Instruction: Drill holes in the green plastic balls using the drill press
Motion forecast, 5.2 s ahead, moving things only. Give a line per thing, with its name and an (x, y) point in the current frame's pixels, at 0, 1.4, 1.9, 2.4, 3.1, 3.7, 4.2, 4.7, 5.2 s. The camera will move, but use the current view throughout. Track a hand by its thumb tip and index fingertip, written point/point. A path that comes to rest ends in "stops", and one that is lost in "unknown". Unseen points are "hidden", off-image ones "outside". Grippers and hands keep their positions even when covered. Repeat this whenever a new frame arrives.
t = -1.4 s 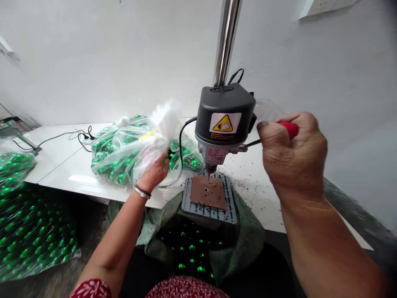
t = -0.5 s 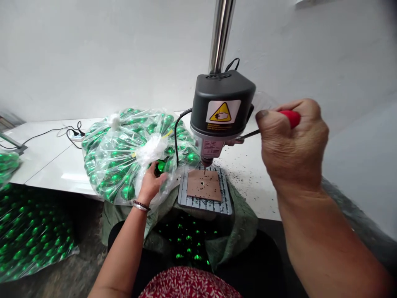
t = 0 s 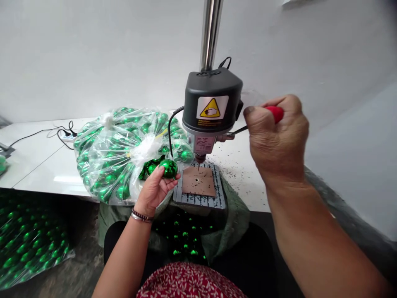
drill press lever with red knob: (273, 114) (267, 86) (268, 88) (274, 134) (271, 146) (260, 166) (272, 132) (277, 121) (274, 121)
shiny green plastic ball: (168, 169) (196, 176) (197, 175) (198, 177) (198, 177) (198, 177) (197, 178) (185, 236) hidden
shiny green plastic ball: hidden hidden hidden hidden hidden hidden hidden (150, 172) (157, 166)
left hand: (167, 168)/(169, 166) (197, 181)/(192, 169) (199, 182)/(194, 167) (201, 184)/(196, 168) (201, 185)/(196, 169) (201, 186)/(197, 170) (202, 186)/(197, 172) (176, 205)/(178, 187) (160, 171)/(156, 162)
right hand: (248, 106)/(256, 116) (252, 76)/(263, 93) (250, 80)/(264, 96) (253, 123)/(261, 132) (249, 137)/(257, 143) (244, 155)/(248, 160) (247, 130)/(254, 136) (251, 116)/(259, 120) (250, 116)/(260, 120)

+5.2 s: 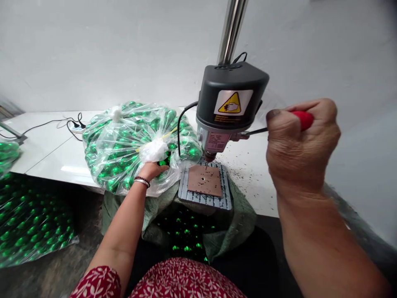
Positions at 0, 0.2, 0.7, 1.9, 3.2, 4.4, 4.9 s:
drill press lever with red knob: (301, 120) (301, 122) (300, 121) (299, 121) (291, 151) (300, 115) (301, 116)
shiny green plastic ball: (163, 162) (165, 162) (201, 177) (198, 171) (206, 175) (199, 195) hidden
left hand: (166, 167)/(163, 158) (169, 167)/(165, 157) (207, 189)/(201, 169) (202, 173)/(196, 165) (209, 183)/(204, 169) (201, 204)/(199, 183) (162, 176)/(161, 173)
right hand: (273, 114)/(284, 118) (271, 113)/(282, 118) (275, 111)/(281, 120) (277, 107)/(278, 119) (269, 140)/(274, 146) (267, 106)/(284, 116) (266, 109)/(284, 116)

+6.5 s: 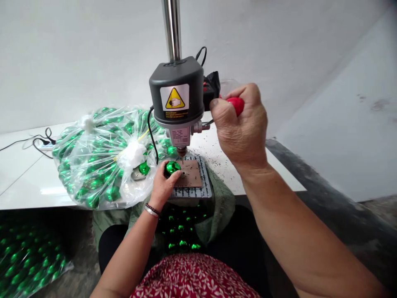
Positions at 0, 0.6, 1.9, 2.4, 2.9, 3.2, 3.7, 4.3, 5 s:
drill press lever with red knob: (234, 106) (232, 95) (233, 90) (234, 136) (230, 153) (226, 160) (233, 89) stops
shiny green plastic ball: (172, 171) (176, 171) (183, 171) (184, 171) (184, 171) (184, 172) (182, 183) hidden hidden
shiny green plastic ball: (144, 169) (144, 169) (144, 169) (144, 169) (144, 169) (144, 169) (144, 169) (139, 167) (170, 174)
left hand: (179, 171)/(172, 162) (181, 173)/(174, 164) (189, 176)/(183, 163) (190, 177)/(185, 164) (190, 177)/(185, 164) (189, 177)/(184, 164) (186, 191)/(182, 176) (140, 169)/(139, 168) (165, 170)/(168, 165)
right hand: (213, 99)/(225, 107) (213, 88)/(226, 98) (211, 86)/(225, 96) (216, 126)/(225, 132) (215, 143)/(220, 146) (212, 153)/(216, 153) (212, 84)/(221, 95) stops

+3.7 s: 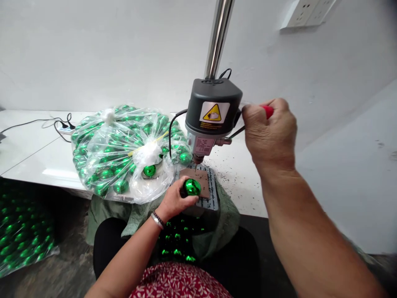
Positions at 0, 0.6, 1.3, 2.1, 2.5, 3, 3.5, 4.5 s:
drill press lever with red knob: (267, 112) (269, 113) (269, 111) (267, 110) (267, 110) (268, 111) (268, 111) (259, 160)
shiny green plastic ball: (150, 170) (150, 165) (183, 177) (182, 178) (184, 172) (189, 174) (194, 177) (194, 177)
left hand: (194, 197)/(192, 182) (151, 167)/(150, 166) (181, 173)/(181, 169) (185, 184)/(183, 171) (190, 174)/(182, 167) (194, 179)/(189, 168) (198, 184)/(196, 171) (198, 185)/(194, 172)
right hand: (247, 104)/(254, 115) (251, 104)/(255, 116) (250, 104)/(258, 115) (249, 102)/(262, 114) (248, 102)/(263, 114) (249, 102)/(266, 114) (250, 101)/(265, 114) (244, 150)/(249, 155)

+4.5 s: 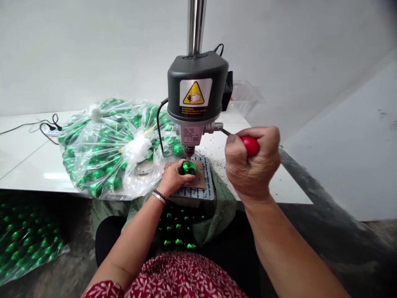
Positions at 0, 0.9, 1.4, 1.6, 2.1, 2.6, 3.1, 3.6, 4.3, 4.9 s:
drill press lever with red knob: (249, 146) (257, 93) (259, 95) (258, 95) (257, 95) (257, 95) (256, 95) (256, 95) (256, 114) (251, 139)
shiny green plastic ball: hidden hidden hidden (152, 153) (146, 159) (178, 180) (178, 167) (183, 168) (188, 169) (188, 170)
left hand: (192, 177)/(188, 164) (189, 183)/(186, 171) (146, 166)/(154, 162) (148, 157)/(153, 148) (150, 161)/(152, 154) (185, 188)/(178, 169) (184, 169)/(177, 163) (189, 170)/(183, 162) (192, 175)/(186, 162) (192, 176)/(186, 162)
right hand: (232, 136)/(239, 142) (233, 88)/(243, 100) (232, 90)/(242, 97) (230, 90)/(242, 98) (233, 90)/(243, 97) (230, 91)/(244, 98) (232, 88)/(244, 97) (233, 85)/(248, 95) (234, 104)/(243, 111) (233, 130)/(241, 136)

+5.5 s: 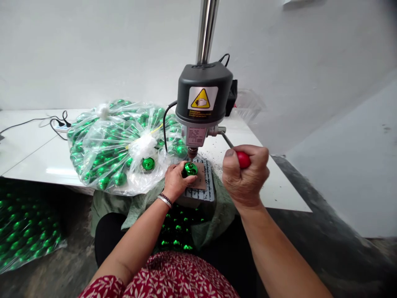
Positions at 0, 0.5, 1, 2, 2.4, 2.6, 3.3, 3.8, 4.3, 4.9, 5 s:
drill press lever with red knob: (242, 160) (257, 113) (260, 110) (259, 111) (258, 111) (258, 111) (258, 113) (258, 114) (257, 114) (256, 131) (253, 137)
shiny green plastic ball: (148, 164) (148, 164) (148, 164) (147, 159) (180, 168) (180, 165) (186, 166) (185, 167) (190, 170) stops
left hand: (195, 177)/(189, 164) (194, 179)/(188, 167) (171, 197)/(175, 181) (145, 154)/(151, 157) (179, 163)/(178, 158) (185, 167)/(181, 159) (193, 170)/(187, 161) (192, 172)/(187, 163) (196, 175)/(191, 166) (195, 175)/(189, 164) (195, 175)/(189, 164)
right hand: (228, 152)/(233, 152) (236, 111)/(244, 118) (235, 107)/(247, 110) (237, 105)/(247, 110) (239, 102)/(246, 111) (239, 102)/(245, 111) (238, 102)/(246, 112) (238, 103)/(245, 112) (237, 104)/(245, 112) (236, 120)/(245, 127) (235, 126)/(244, 133)

